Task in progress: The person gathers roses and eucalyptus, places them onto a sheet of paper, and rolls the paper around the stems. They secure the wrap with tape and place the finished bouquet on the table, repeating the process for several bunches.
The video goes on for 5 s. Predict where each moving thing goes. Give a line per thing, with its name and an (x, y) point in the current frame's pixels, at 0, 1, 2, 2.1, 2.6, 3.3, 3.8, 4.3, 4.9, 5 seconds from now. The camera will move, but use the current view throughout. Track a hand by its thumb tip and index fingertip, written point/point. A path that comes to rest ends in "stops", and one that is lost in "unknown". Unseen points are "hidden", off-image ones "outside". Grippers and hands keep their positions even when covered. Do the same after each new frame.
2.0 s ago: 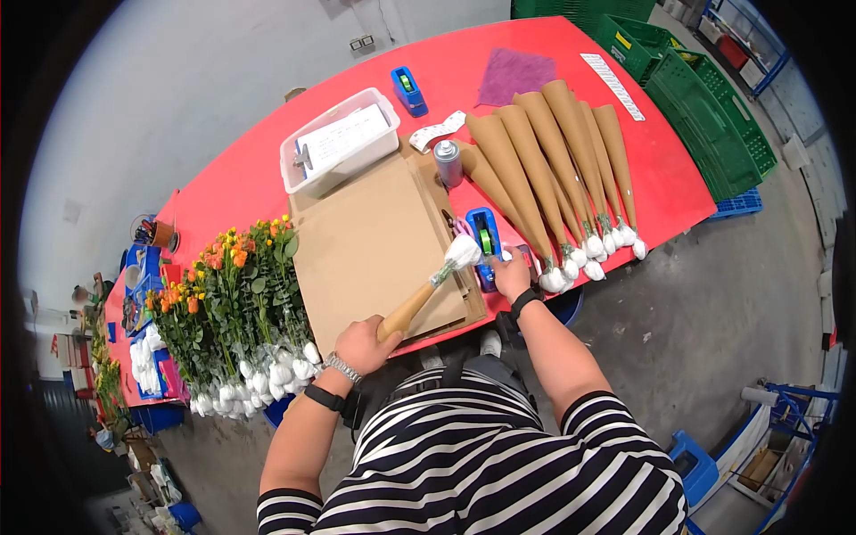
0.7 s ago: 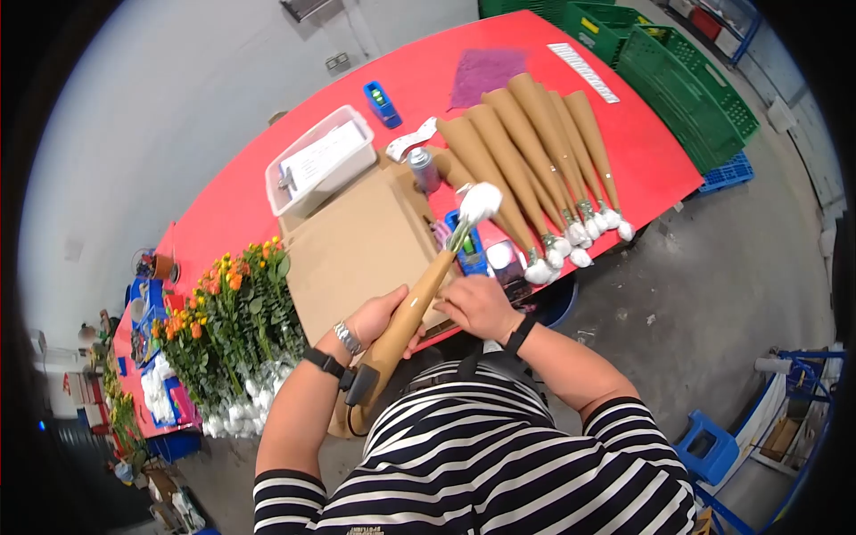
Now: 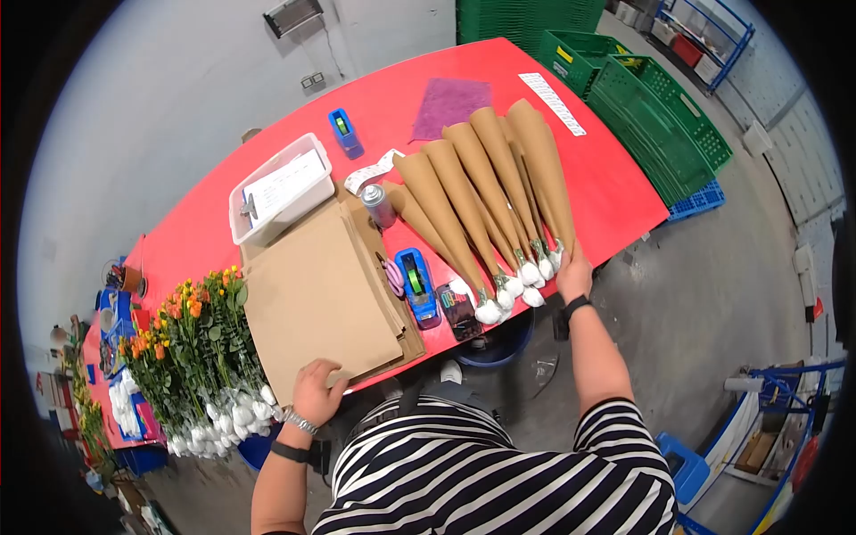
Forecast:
bunch of roses and eucalyptus: hidden (141, 400) (132, 403) (129, 410) (129, 394) (275, 356) (259, 306) (265, 353) (283, 348) (286, 344)
brown paper sheet: (318, 301) (318, 301) (318, 301) (318, 301) (318, 301) (318, 301) (318, 301) (300, 310) (334, 333) (337, 332)
left hand: (343, 381)/(337, 370) (205, 397)/(207, 397) (153, 413)/(148, 413) (149, 420)/(145, 421) (182, 420)/(181, 409) (318, 363)/(320, 343) (348, 383)/(337, 353) (305, 388)/(303, 380) (300, 342)/(302, 341) (301, 337)/(299, 335)
right hand: (565, 251)/(576, 238) (507, 351)/(510, 352) (473, 416)/(474, 418) (466, 406)/(467, 412) (327, 380)/(330, 369) (325, 384)/(318, 368) (346, 344)/(342, 328) (345, 342)/(333, 332) (341, 351)/(330, 332) (340, 355)/(331, 333)

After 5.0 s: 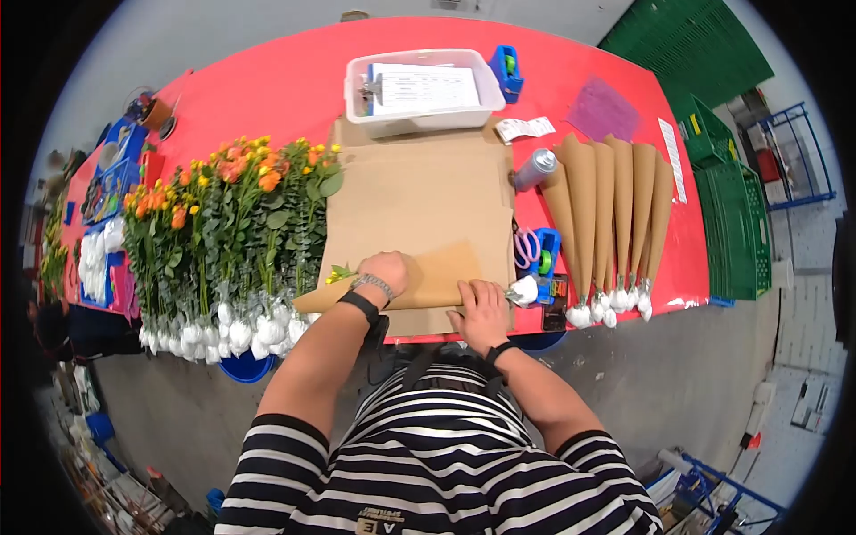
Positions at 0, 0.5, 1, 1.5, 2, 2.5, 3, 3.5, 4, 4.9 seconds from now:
bunch of roses and eucalyptus: (417, 282) (402, 307) (401, 315) (410, 302) (438, 326) (480, 347) (457, 342) (462, 337) (470, 342) (459, 347)
brown paper sheet: (428, 273) (366, 303) (411, 312) (388, 280) (388, 303) (420, 326) (426, 328) (441, 320) (445, 326) (440, 334)
left hand: (403, 268)/(397, 263) (427, 325)/(424, 311) (431, 338)/(433, 319) (451, 341)/(447, 314) (479, 352)/(464, 323) (487, 361)/(470, 337) (462, 343)/(455, 324) (457, 336)/(447, 317) (457, 344)/(447, 321) (445, 351)/(434, 330)
right hand: (456, 309)/(463, 284) (460, 312)/(472, 293) (467, 320)/(481, 306) (475, 347)/(493, 336) (502, 341)/(516, 332) (507, 350)/(520, 339) (561, 289)/(565, 286) (555, 303)/(560, 297) (559, 271)/(554, 275) (546, 315)/(544, 312)

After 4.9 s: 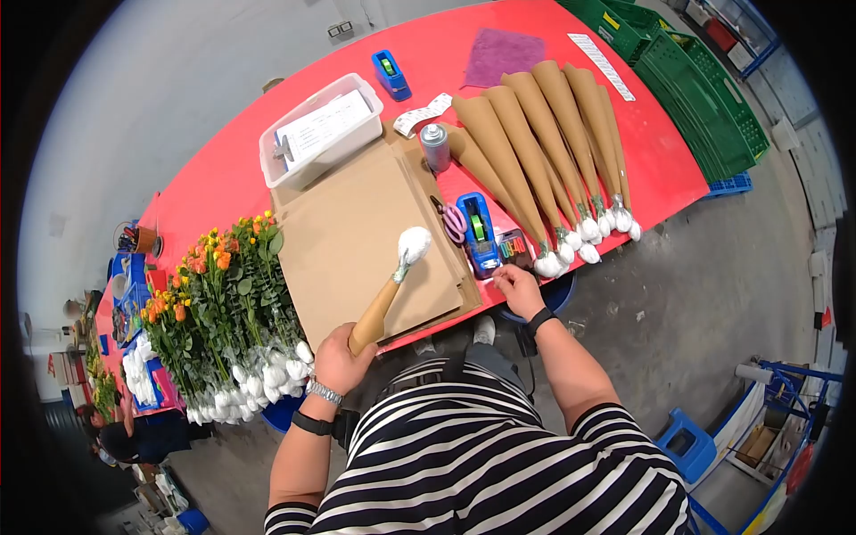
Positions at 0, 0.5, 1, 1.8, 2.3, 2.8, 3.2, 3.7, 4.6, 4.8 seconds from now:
bunch of roses and eucalyptus: (361, 337) (364, 335) (368, 326) (413, 335) (417, 322) (545, 127) stops
brown paper sheet: (365, 332) (368, 330) (374, 321) (413, 335) (387, 326) (545, 127) stops
bunch of roses and eucalyptus: hidden hidden hidden hidden hidden hidden hidden (177, 360) (163, 339) (186, 311)
left hand: (372, 345)/(360, 330) (375, 345)/(363, 329) (382, 336)/(370, 321) (418, 285)/(452, 329) (482, 336)/(466, 310) (381, 348)/(371, 337) (244, 384)/(251, 387) (193, 375)/(190, 374) (199, 377)/(196, 367) (240, 357)/(239, 346)
right hand: (497, 278)/(496, 276) (487, 250)/(491, 254) (487, 282)/(490, 296) (440, 319)/(447, 306) (513, 326)/(518, 299) (569, 200)/(580, 183) (548, 240)/(551, 232) (504, 319)/(506, 322) (394, 345)/(400, 338) (344, 352)/(338, 332)

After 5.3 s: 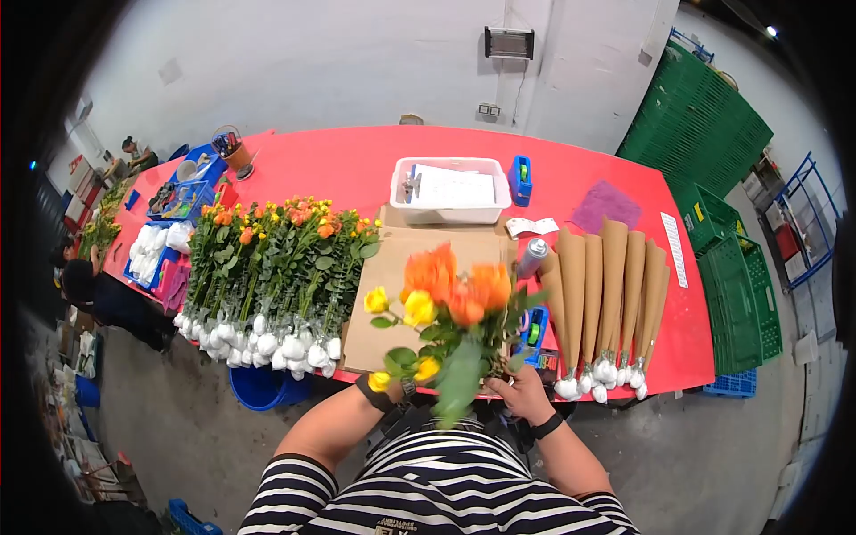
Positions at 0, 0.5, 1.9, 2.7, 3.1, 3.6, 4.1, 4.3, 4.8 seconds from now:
bunch of roses and eucalyptus: (461, 334) (454, 323) (396, 334) (400, 352) (410, 335) (407, 347) (427, 367) (426, 342) (431, 344)
brown paper sheet: (415, 274) (422, 283) (374, 324) (374, 343) (387, 321) (376, 335) (427, 366) (404, 327) (412, 326)
left hand: (482, 364)/(492, 349) (430, 381)/(432, 374) (426, 347)/(427, 338) (429, 371)/(432, 361) (438, 373)/(440, 356) (444, 380)/(442, 359) (458, 390)/(441, 372) (455, 386)/(451, 363) (461, 383)/(457, 363)
right hand: (488, 384)/(489, 367) (507, 370)/(511, 353) (439, 366)/(452, 349) (453, 385)/(461, 373) (461, 391)/(470, 382) (465, 382)/(483, 373) (481, 382)/(489, 371) (476, 396)/(489, 388) (473, 391)/(482, 392)

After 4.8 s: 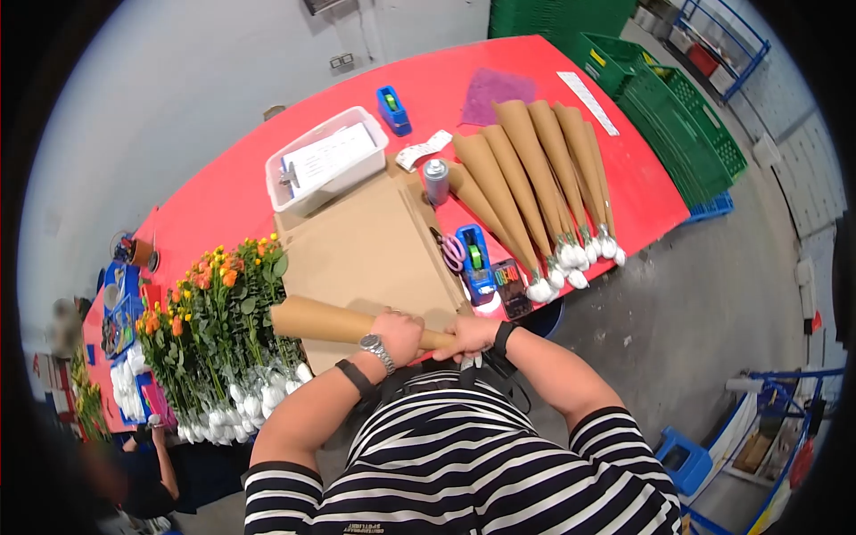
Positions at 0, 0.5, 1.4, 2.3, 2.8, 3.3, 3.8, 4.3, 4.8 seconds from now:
bunch of roses and eucalyptus: (372, 330) (361, 355) (405, 332) (513, 213) (576, 159) (533, 165) stops
brown paper sheet: (345, 324) (361, 355) (405, 332) (507, 205) (576, 159) (533, 165) stops
bunch of roses and eucalyptus: hidden hidden hidden hidden hidden (200, 356) (195, 352) (188, 358) (168, 395)
left hand: (423, 351)/(409, 333) (381, 360)/(368, 346) (415, 302)/(427, 317) (494, 315)/(498, 288) (348, 406)/(337, 406) (239, 401)/(240, 402) (214, 364)/(208, 361) (206, 368)/(203, 366) (203, 409)/(206, 408)
right hand: (439, 353)/(450, 347) (484, 272)/(491, 266) (421, 318)/(435, 318) (561, 293)/(568, 278) (580, 219)/(583, 213) (476, 349)/(477, 342) (464, 406)/(470, 400) (463, 405)/(470, 400) (468, 383)/(474, 380)

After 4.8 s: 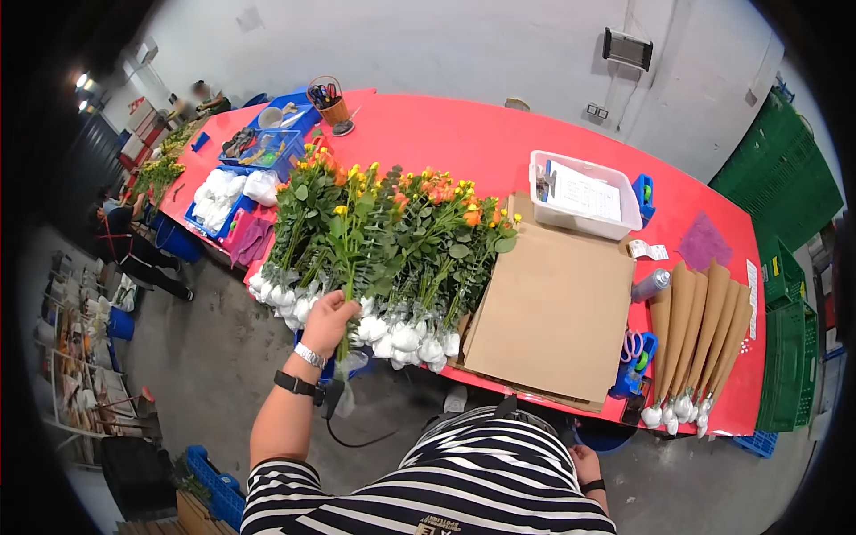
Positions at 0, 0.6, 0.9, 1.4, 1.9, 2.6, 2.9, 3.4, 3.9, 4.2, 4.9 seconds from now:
bunch of roses and eucalyptus: (352, 261) (616, 326) (640, 383) (632, 379) (608, 391) (535, 339) (545, 339) (558, 332) (548, 335) (537, 349) (530, 356)
brown paper sheet: (551, 314) (551, 314) (551, 314) (551, 314) (551, 314) (551, 304) (551, 316) (545, 342) (500, 329) (494, 343) (500, 349)
left hand: (360, 302)/(361, 302) (578, 388)/(588, 362) (605, 407)/(625, 395) (599, 407)/(612, 388) (540, 390)/(548, 381) (533, 376)/(535, 369) (537, 354)/(540, 347) (541, 322)/(534, 322) (553, 357)/(554, 341) (542, 374)/(543, 360) (552, 376)/(554, 368)
right hand: (570, 448)/(572, 448) (593, 406)/(592, 387) (603, 426)/(601, 412) (616, 422)/(615, 412) (631, 405)/(640, 395) (579, 368)/(576, 355) (588, 375)/(580, 363) (582, 369)/(592, 349) (565, 369)/(578, 354) (566, 379)/(575, 366) (567, 396)/(575, 385)

